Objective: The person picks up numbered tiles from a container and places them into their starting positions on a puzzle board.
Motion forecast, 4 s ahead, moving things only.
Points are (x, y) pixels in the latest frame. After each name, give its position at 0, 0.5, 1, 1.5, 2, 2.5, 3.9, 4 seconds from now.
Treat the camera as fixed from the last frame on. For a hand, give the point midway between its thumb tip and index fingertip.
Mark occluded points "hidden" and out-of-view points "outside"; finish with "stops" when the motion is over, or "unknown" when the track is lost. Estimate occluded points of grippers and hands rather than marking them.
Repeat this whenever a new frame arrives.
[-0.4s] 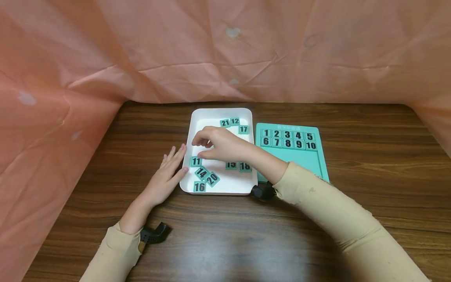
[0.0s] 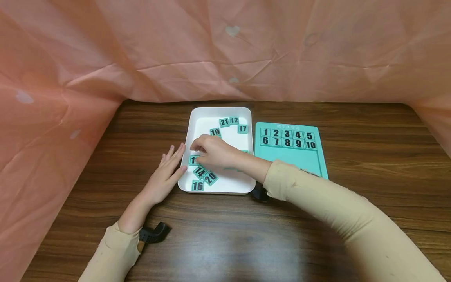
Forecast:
teal number tile 11: (195, 160) (195, 160) (198, 160) (200, 158) (200, 159) (202, 158) (219, 151) hidden
right hand: (198, 155) (198, 160) (202, 160) (206, 160) (206, 159) (206, 159) (224, 148) unknown

